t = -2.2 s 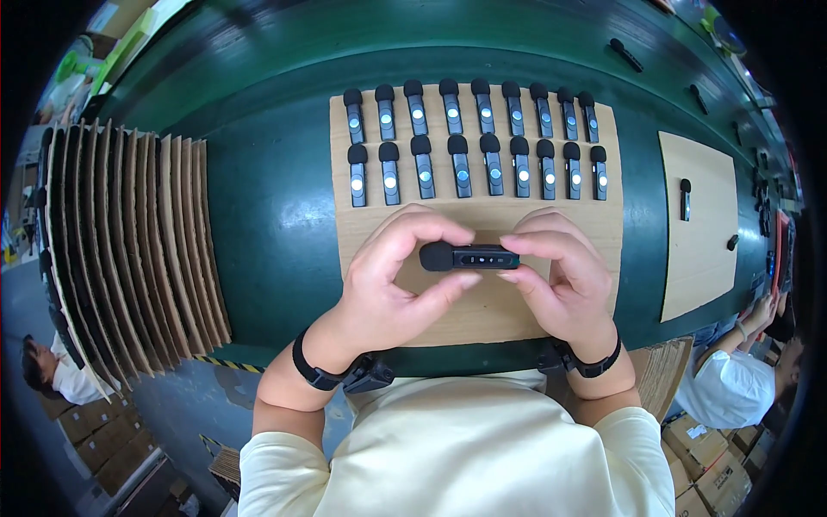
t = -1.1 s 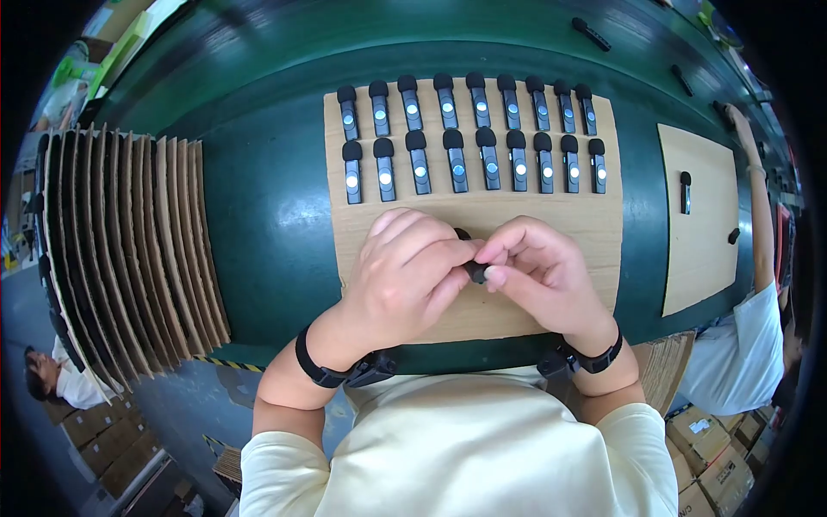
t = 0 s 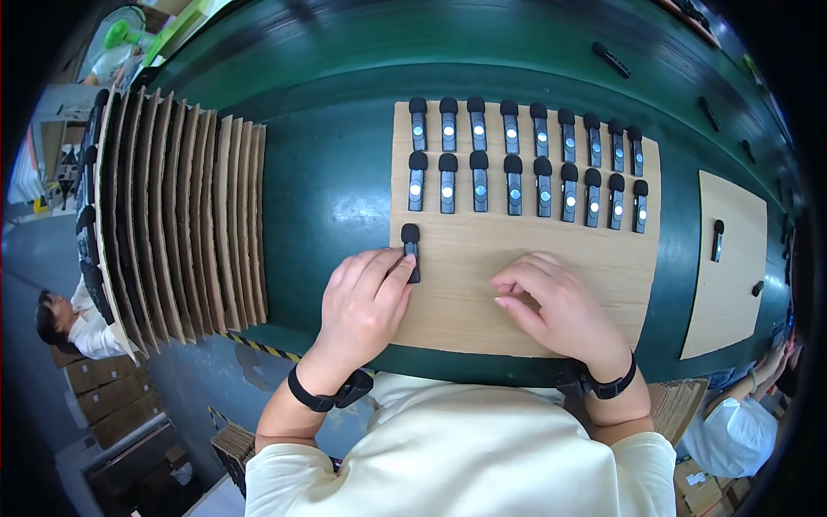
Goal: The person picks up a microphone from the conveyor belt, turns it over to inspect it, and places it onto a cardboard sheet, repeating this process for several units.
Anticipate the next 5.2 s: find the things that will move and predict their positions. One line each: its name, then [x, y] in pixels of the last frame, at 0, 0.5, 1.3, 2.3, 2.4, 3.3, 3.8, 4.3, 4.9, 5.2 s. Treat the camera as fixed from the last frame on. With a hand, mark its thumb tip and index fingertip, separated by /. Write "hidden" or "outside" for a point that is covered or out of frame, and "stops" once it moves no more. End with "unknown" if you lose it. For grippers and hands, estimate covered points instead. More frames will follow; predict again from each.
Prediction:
black clip-on microphone: [411, 253] [416, 240] [417, 229] stops
black clip-on microphone: [611, 59] [611, 59] [611, 59] [625, 122] [629, 141] [511, 262] [505, 266] [505, 265] [532, 283] [528, 289]
black clip-on microphone: [708, 114] [708, 114] [708, 114] [702, 185] [709, 209] [584, 274] [578, 279] [578, 273] [553, 284] [548, 286]
left hand: [404, 285]/[411, 261] [404, 275]/[413, 247] [583, 24]/[576, 14] [579, 123]/[581, 99] [578, 147]/[582, 119] [484, 273]/[486, 250] [488, 288]/[486, 269] [489, 284]/[501, 260] [517, 308]/[518, 278] [517, 301]/[524, 275]
right hand: [505, 301]/[505, 286] [503, 300]/[505, 287] [675, 175]/[676, 168] [667, 182]/[674, 149] [665, 210]/[676, 172] [554, 290]/[568, 261] [554, 298]/[571, 273] [567, 298]/[584, 262] [537, 307]/[546, 271] [533, 304]/[544, 272]

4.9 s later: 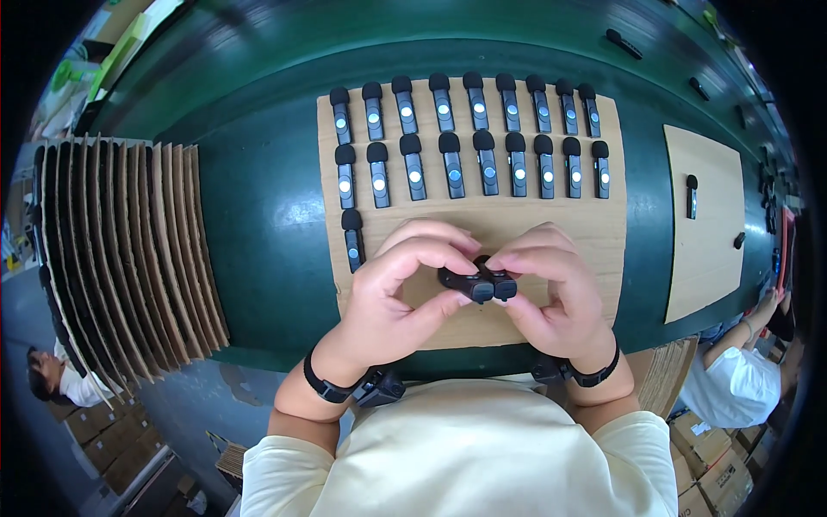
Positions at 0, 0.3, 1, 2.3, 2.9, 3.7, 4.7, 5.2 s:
black clip-on microphone: [467, 283] [467, 287] [374, 248] stops
black clip-on microphone: [498, 278] [493, 280] [414, 248] [416, 222] stops
black clip-on microphone: [624, 44] [624, 44] [624, 44] [624, 44] [522, 12] [478, 267] [479, 271] [470, 271]
left hand: [471, 300]/[466, 269] [470, 292]/[472, 264] [397, 290]/[403, 267] [403, 292]/[405, 276] [395, 272]/[386, 255] [457, 275]/[446, 234] [458, 280]/[461, 251] [460, 283]/[456, 253]
right hand: [494, 296]/[495, 258] [489, 293]/[493, 259] [448, 280]/[438, 262] [490, 241]/[471, 202] [550, 28]/[545, 15] [484, 274]/[486, 231] [479, 278]/[489, 249] [480, 287]/[493, 258]

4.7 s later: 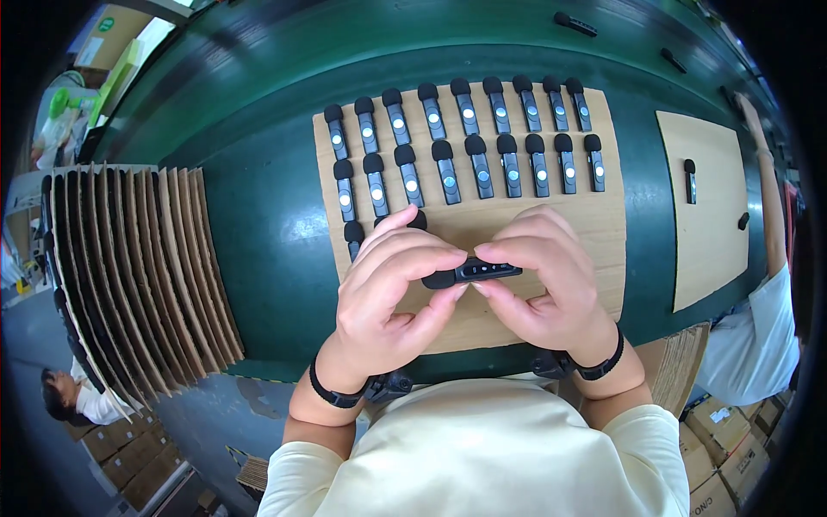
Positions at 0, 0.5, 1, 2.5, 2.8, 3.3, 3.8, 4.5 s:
black clip-on microphone: [472, 271] [464, 272] [461, 258] [456, 232] stops
black clip-on microphone: [575, 25] [575, 25] [575, 25] [470, 14] [403, 142] [467, 259] [463, 270] [456, 280]
left hand: [459, 282]/[458, 254] [461, 285]/[454, 256] [443, 270]/[448, 241] [409, 228]/[413, 213] [406, 234]/[396, 198] [445, 280]/[434, 241] [457, 283]/[448, 250] [465, 291]/[462, 258]
right hand: [480, 279]/[485, 250] [480, 287]/[489, 259] [479, 284]/[475, 258] [503, 23]/[503, 12] [478, 154]/[462, 120] [500, 277]/[494, 239] [490, 287]/[496, 246] [488, 295]/[493, 264]

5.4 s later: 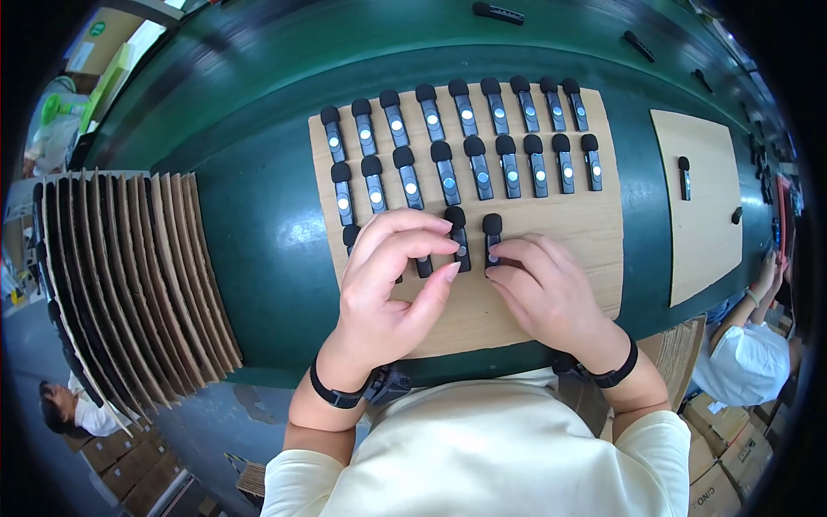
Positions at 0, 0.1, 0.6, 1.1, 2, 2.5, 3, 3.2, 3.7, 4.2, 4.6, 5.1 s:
black clip-on microphone: [499, 14] [499, 14] [499, 14] [448, 11] [472, 271] [474, 276] [470, 278] [487, 288] [532, 238] [520, 227] stops
black clip-on microphone: [640, 47] [640, 47] [640, 47] [640, 47] [640, 47] [640, 47] [640, 47] [640, 47] [640, 47] [640, 47] [640, 47] [462, 15]
left hand: [448, 268]/[448, 248] [449, 268]/[449, 248] [443, 261]/[444, 248] [443, 252]/[442, 240] [458, 286]/[452, 244] [459, 284]/[460, 255] [465, 292]/[461, 258] [476, 297]/[469, 266] [470, 288]/[467, 263] unknown
right hand: [511, 278]/[500, 269] [509, 280]/[499, 270] [528, 207]/[520, 177] [472, 24]/[478, 12] [489, 288]/[483, 246] [487, 285]/[489, 250] [487, 284]/[488, 259] [493, 299]/[497, 269] [541, 265]/[542, 244] [534, 268]/[529, 253] [541, 140]/[536, 109] [487, 31]/[493, 21]

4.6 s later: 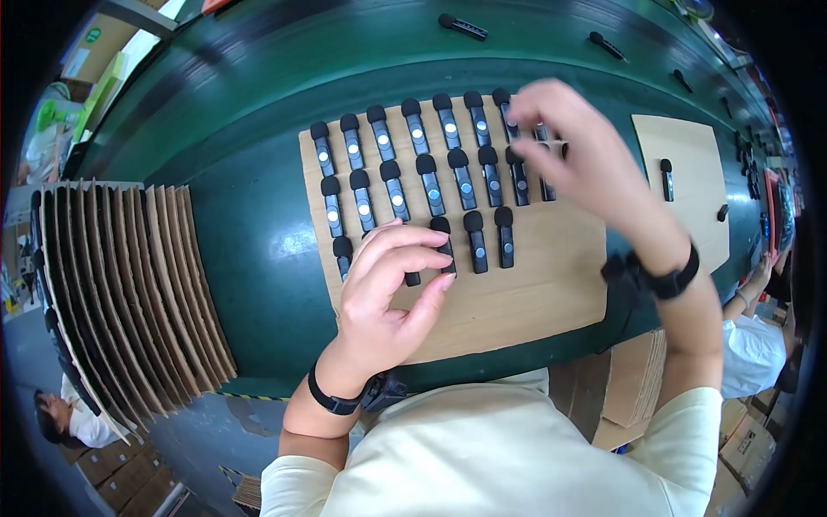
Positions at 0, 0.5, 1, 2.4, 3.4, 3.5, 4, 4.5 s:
black clip-on microphone: [464, 27] [447, 28] [452, 277] [457, 296] [534, 227] stops
black clip-on microphone: [607, 47] [607, 47] [607, 47] [607, 47] [607, 47] [607, 47] [607, 47] [436, 37]
black clip-on microphone: [682, 80] [682, 80] [682, 80] [682, 80] [682, 80] [682, 80] [682, 80] [612, 45]
left hand: [442, 279]/[439, 264] [432, 265]/[433, 252] [446, 300]/[432, 251] [462, 308]/[461, 275] [458, 296]/[458, 274] [457, 296]/[457, 274] [479, 61]/[473, 44] [422, 35]/[422, 18]
right hand: [525, 150]/[520, 120] [474, 44]/[479, 33] [501, 284]/[484, 252] [478, 308]/[476, 280] [544, 269]/[539, 255] [545, 268]/[540, 252] [621, 95]/[620, 72] [594, 57]/[595, 43]

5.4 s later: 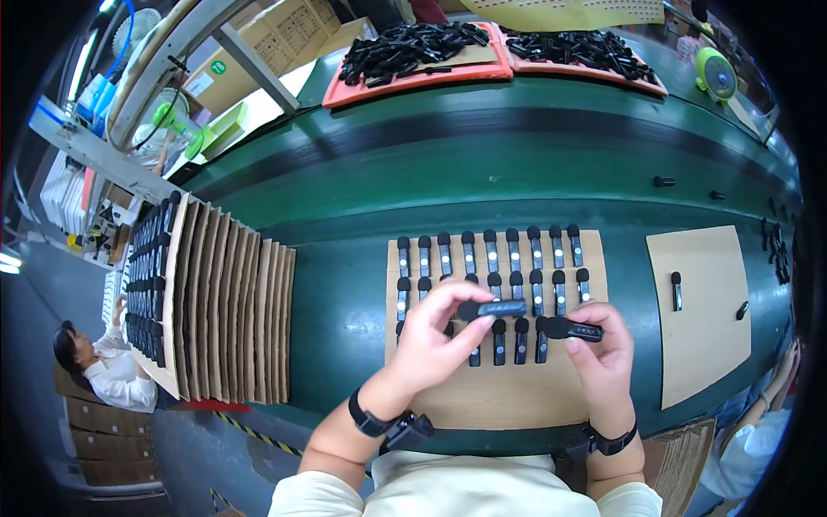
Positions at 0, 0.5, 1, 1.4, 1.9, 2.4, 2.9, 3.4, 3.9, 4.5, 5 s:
black clip-on microphone: [492, 309] [474, 352] [473, 361] [471, 364] [471, 362] [486, 365] [496, 367] [558, 372] [559, 342] [562, 328] [561, 334]
black clip-on microphone: [572, 330] [537, 337] [533, 344] [537, 348] [530, 348] [521, 351] [517, 355] [598, 344] [590, 343] [588, 331] [586, 330]
left hand: [490, 321]/[490, 297] [473, 360]/[470, 335] [475, 371]/[471, 345] [476, 372]/[470, 349] [479, 369]/[476, 346] [482, 372]/[485, 352] [496, 373]/[500, 350] [548, 378]/[563, 359] [559, 385]/[569, 370] [570, 368]/[580, 354] [519, 180]/[519, 171]
right hand: [559, 344]/[571, 318] [531, 360]/[538, 337] [528, 368]/[535, 343] [525, 371]/[534, 348] [532, 368]/[537, 347] [526, 371]/[519, 345] [516, 369]/[517, 343] [600, 361]/[605, 346] [597, 373]/[598, 367] [600, 355]/[599, 339] [627, 200]/[626, 180]

